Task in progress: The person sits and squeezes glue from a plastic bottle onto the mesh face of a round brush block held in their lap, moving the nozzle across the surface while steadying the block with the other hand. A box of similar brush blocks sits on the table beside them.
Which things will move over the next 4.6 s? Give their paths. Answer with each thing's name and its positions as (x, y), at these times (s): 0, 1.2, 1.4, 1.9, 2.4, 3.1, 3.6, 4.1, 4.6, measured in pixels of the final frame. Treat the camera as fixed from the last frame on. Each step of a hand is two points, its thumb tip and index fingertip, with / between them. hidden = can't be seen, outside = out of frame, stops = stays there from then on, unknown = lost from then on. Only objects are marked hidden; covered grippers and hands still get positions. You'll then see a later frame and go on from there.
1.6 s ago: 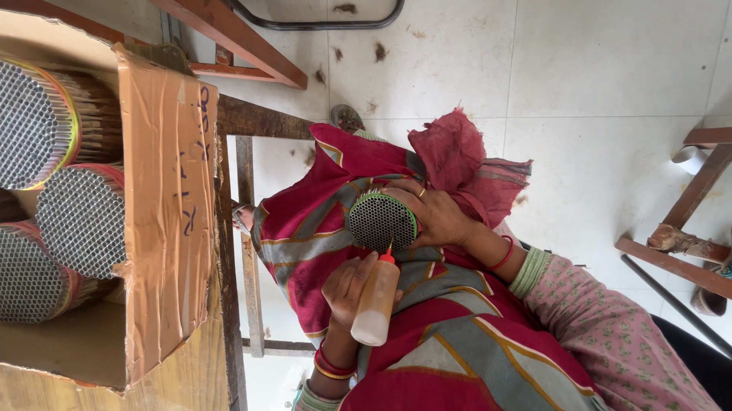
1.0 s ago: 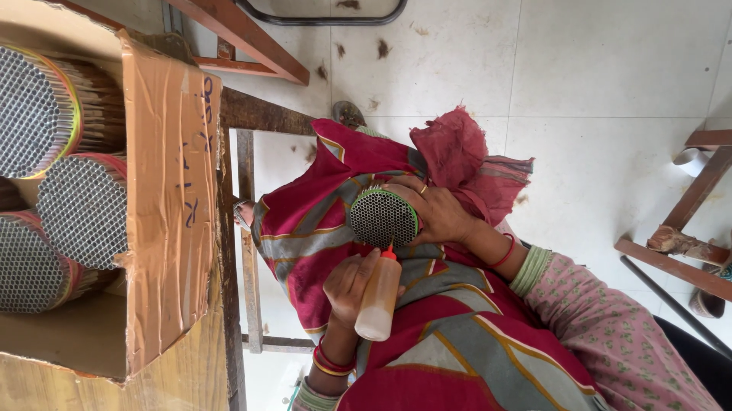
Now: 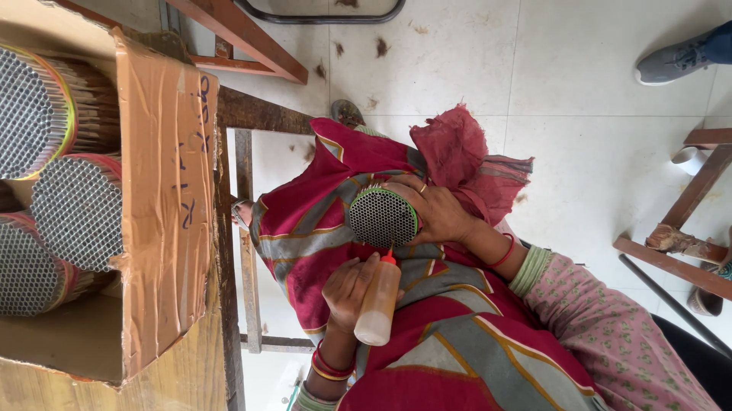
glue bottle with red nozzle: (377, 300) (365, 263) (366, 263) (372, 265) (372, 268) (374, 275) (375, 277) (377, 278) (377, 283)
left hand: (406, 286)/(375, 253) (392, 246)/(356, 220) (393, 246)/(358, 220) (397, 246)/(362, 223) (398, 250)/(361, 225) (399, 256)/(365, 228) (400, 258)/(365, 232) (403, 260)/(368, 234) (402, 264)/(368, 238)

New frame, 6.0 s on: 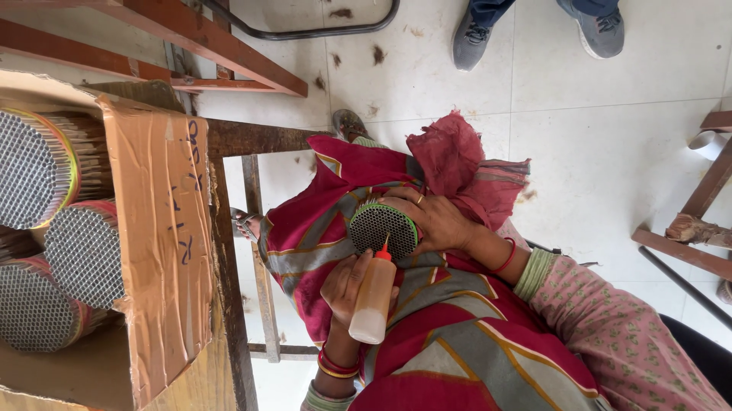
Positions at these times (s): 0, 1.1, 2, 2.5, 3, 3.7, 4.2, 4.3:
glue bottle with red nozzle: (373, 299) (373, 308) (374, 308) (373, 310) (375, 312) (379, 314) stops
left hand: (400, 282)/(366, 251) (399, 291)/(368, 257) (400, 294)/(369, 259) (401, 296)/(370, 260) (402, 298)/(371, 262) (403, 299)/(372, 265) stops

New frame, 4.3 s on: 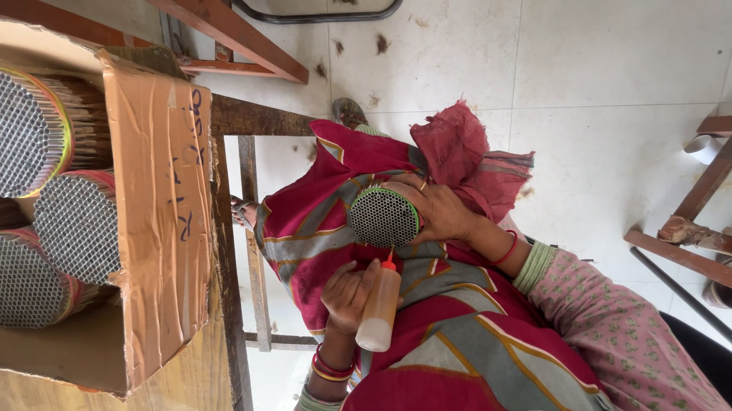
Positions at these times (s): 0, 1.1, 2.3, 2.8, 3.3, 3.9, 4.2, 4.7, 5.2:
glue bottle with red nozzle: (380, 307) (308, 288) (292, 340) (308, 342) (312, 348) (319, 346) stops
round brush block with green band: (384, 213) (399, 169) (353, 274) (347, 275) stops
left hand: (404, 293)/(375, 259) (295, 281)/(333, 267) (319, 330)/(301, 286) (339, 319)/(305, 290) (343, 326)/(308, 299) (348, 325)/(311, 298) (351, 327)/(313, 299) stops
right hand: (403, 244)/(388, 182) (385, 213)/(407, 182) (364, 308)/(349, 240) (362, 310)/(345, 244) (363, 308)/(346, 242) (365, 305)/(348, 238) stops

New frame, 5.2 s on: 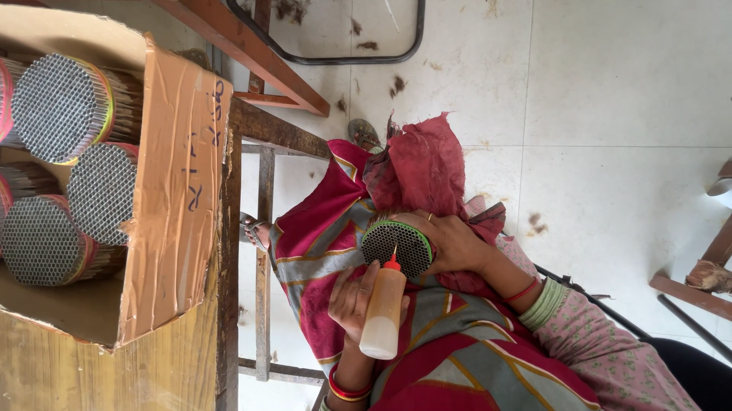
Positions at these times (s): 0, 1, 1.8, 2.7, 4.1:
glue bottle with red nozzle: (383, 311) (384, 315) (384, 317) (385, 322) (392, 333)
left hand: (408, 292)/(376, 269) (410, 297)/(375, 269) (409, 298)/(376, 269) (410, 303)/(376, 271) (418, 316)/(380, 284)

